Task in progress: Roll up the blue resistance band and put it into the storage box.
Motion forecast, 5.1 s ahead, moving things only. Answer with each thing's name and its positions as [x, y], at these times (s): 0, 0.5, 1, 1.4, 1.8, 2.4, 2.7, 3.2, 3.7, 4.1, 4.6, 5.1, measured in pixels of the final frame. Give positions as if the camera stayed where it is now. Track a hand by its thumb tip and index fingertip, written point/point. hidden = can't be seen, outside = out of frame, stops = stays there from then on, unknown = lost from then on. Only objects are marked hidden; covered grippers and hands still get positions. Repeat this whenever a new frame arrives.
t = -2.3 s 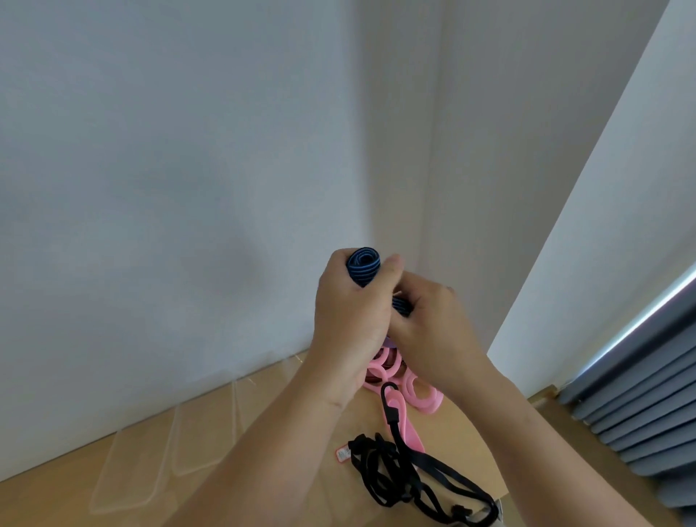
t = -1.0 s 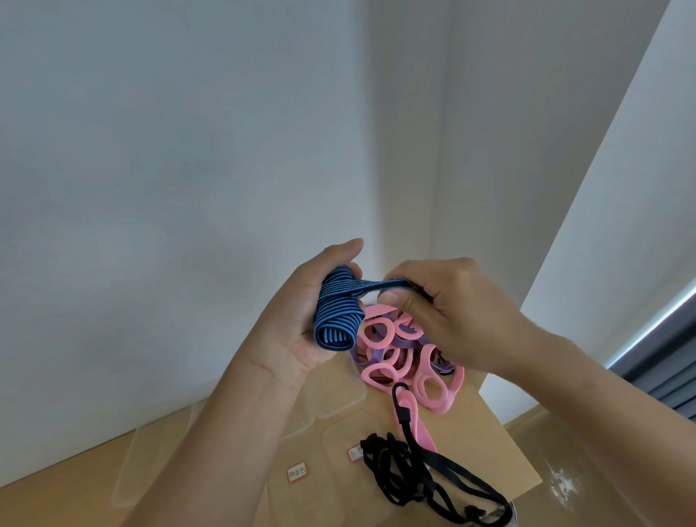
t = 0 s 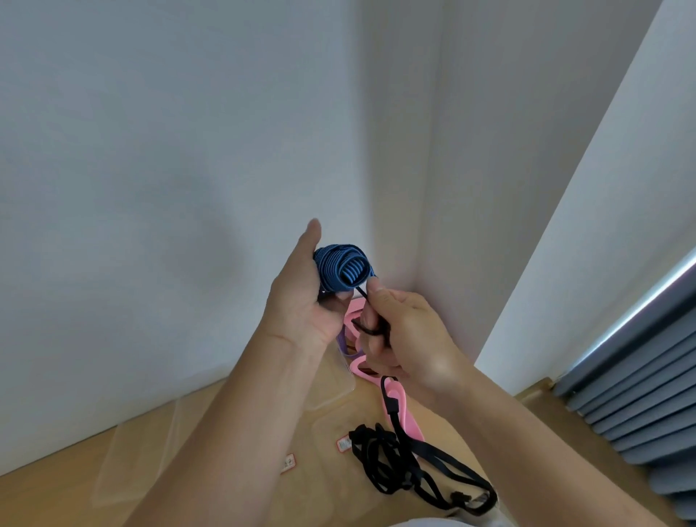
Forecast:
blue striped resistance band: [344, 269] [383, 271] [373, 271] [364, 289] [359, 289] [339, 278] [353, 290] [368, 298] [378, 299] [380, 331] [414, 394] [374, 489]
left hand: [326, 223]/[332, 249] [353, 228]/[348, 261] [343, 229]/[349, 256] [361, 254]/[381, 271] [350, 283]/[332, 295] [295, 255]/[299, 279] [323, 273]/[317, 282] [338, 271]/[337, 276] [376, 312]/[373, 298] [371, 349]/[385, 333] [453, 446]/[402, 379] outside/[360, 451]
right hand: [372, 280]/[377, 326] [385, 298]/[403, 311] [356, 306]/[353, 326] [366, 301]/[409, 300] [386, 299]/[380, 305] [353, 301]/[352, 308] [348, 342]/[374, 284] [358, 333]/[351, 273] [396, 289]/[378, 294] [403, 309]/[379, 331] [425, 362]/[394, 343] [365, 431]/[346, 454]

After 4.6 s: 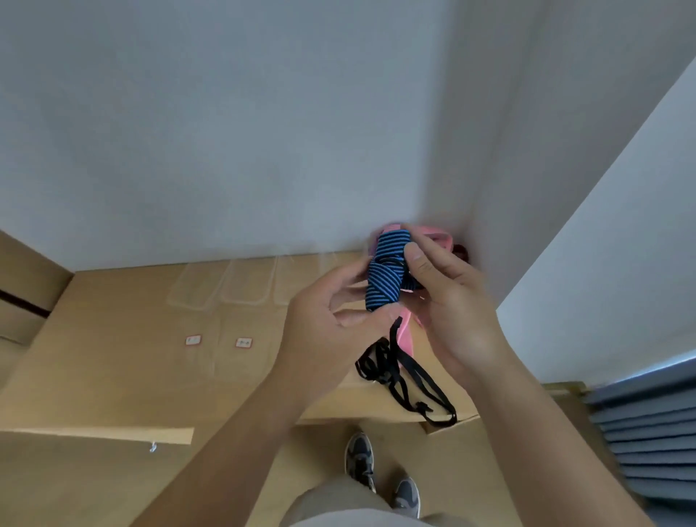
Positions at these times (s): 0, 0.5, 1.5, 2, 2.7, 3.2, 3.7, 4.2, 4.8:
blue striped resistance band: [388, 269] [335, 329] [220, 260] [248, 255] [251, 252] [251, 252] [251, 284] [254, 295] [252, 294]
left hand: [399, 308]/[382, 254] [354, 366]/[333, 297] [222, 269]/[226, 245] [245, 266]/[254, 256] [244, 257]/[244, 252] [244, 255]/[246, 249] [229, 284]/[235, 285] [237, 296]/[245, 292] [240, 264]/[237, 267]
right hand: [407, 248]/[393, 232] [343, 289]/[328, 306] [213, 284]/[215, 273] [236, 274]/[238, 262] [243, 266]/[238, 263] [240, 263]/[239, 263] [258, 292]/[260, 278] [269, 290]/[263, 290] [260, 262]/[270, 259]

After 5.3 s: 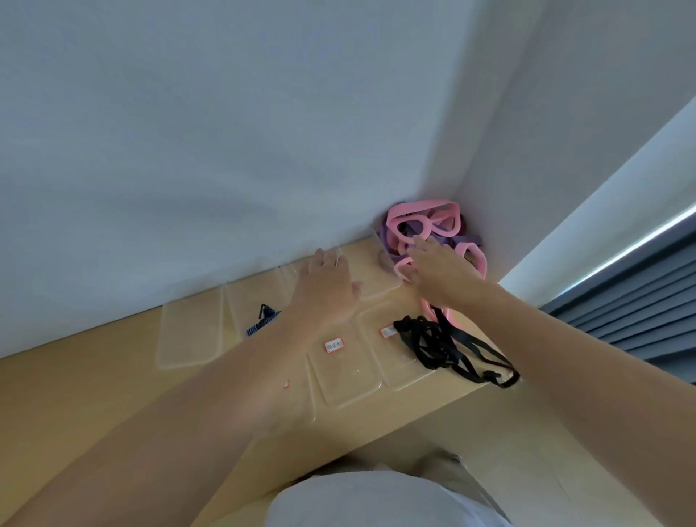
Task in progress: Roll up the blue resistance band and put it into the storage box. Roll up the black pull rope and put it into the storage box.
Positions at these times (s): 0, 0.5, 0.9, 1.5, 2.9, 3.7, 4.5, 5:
black pull rope with hooks: [445, 347] [445, 347] [445, 346] [435, 349] [488, 255] [531, 170] [473, 118] [415, 119]
left hand: [357, 280]/[339, 253] [441, 327]/[421, 322] [436, 334]/[438, 342] [437, 303]/[443, 299] [521, 183]/[522, 165] [579, 44]/[583, 14] outside unknown
right hand: [408, 264]/[413, 261] [510, 298]/[495, 297] [482, 313]/[468, 317] [453, 283]/[449, 283] [526, 191]/[514, 180] [584, 68]/[570, 86] [481, 197]/[479, 209] [511, 205]/[496, 172]

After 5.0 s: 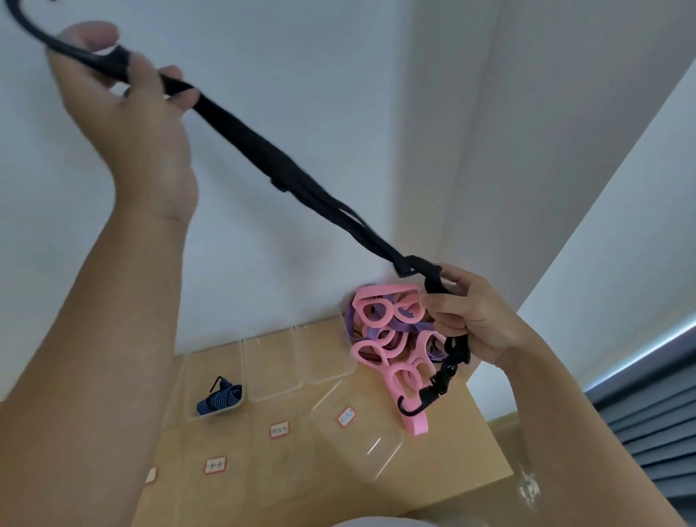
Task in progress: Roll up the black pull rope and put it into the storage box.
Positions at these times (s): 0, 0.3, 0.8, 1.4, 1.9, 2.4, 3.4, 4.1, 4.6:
black pull rope with hooks: [348, 221] [314, 230] [320, 275] [351, 279] [399, 254] [471, 287] [480, 289] [471, 295] [450, 302]
right hand: [417, 309]/[406, 276] [415, 290]/[432, 306] [399, 291]/[406, 286] [404, 282]/[404, 286] [427, 201]/[447, 148] [477, 171]/[455, 168] [469, 186]/[448, 220] [446, 190]/[431, 235] [445, 181]/[429, 216]

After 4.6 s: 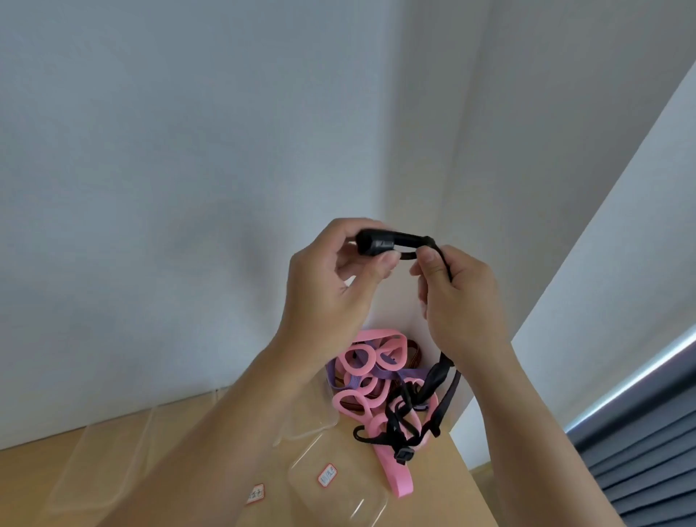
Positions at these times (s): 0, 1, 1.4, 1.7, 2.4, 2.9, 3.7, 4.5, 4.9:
black pull rope with hooks: [437, 364] [380, 329] [373, 316] [360, 264] [380, 278] [387, 294] [431, 297] [424, 319] [414, 290]
left hand: [389, 257]/[387, 236] [367, 272]/[379, 252] [353, 258]/[372, 248] [325, 233]/[340, 224] [372, 296]/[391, 283] [371, 297]/[376, 292] [392, 305]/[399, 317] [423, 319]/[433, 317] [420, 275]/[420, 273]
right hand: [427, 244]/[414, 276] [381, 266]/[378, 227] [368, 275]/[357, 309] [366, 272]/[341, 295] [388, 280]/[398, 324] [382, 308]/[408, 338] [398, 314]/[426, 309] [424, 225]/[427, 298] [428, 245]/[391, 287]

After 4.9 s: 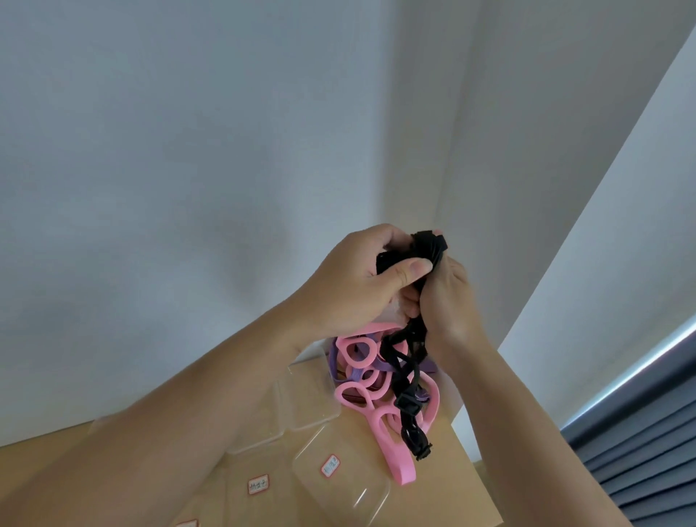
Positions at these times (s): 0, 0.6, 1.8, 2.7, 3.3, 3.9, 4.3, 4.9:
black pull rope with hooks: [414, 277] [407, 269] [422, 273] [407, 269] [420, 302] [409, 261] [397, 270] [364, 245]
left hand: [420, 262]/[420, 260] [390, 262]/[402, 252] [415, 279]/[408, 244] [377, 266]/[392, 242] [386, 306]/[391, 285] [384, 300]/[342, 272] [374, 284]/[333, 276] [334, 258]/[316, 254]
right hand: [427, 233]/[391, 275] [388, 311]/[411, 326] [410, 275]/[406, 308] [394, 261]/[384, 321] [411, 307]/[406, 298] [410, 268]/[419, 292] [422, 257]/[406, 324] [357, 336]/[347, 337]

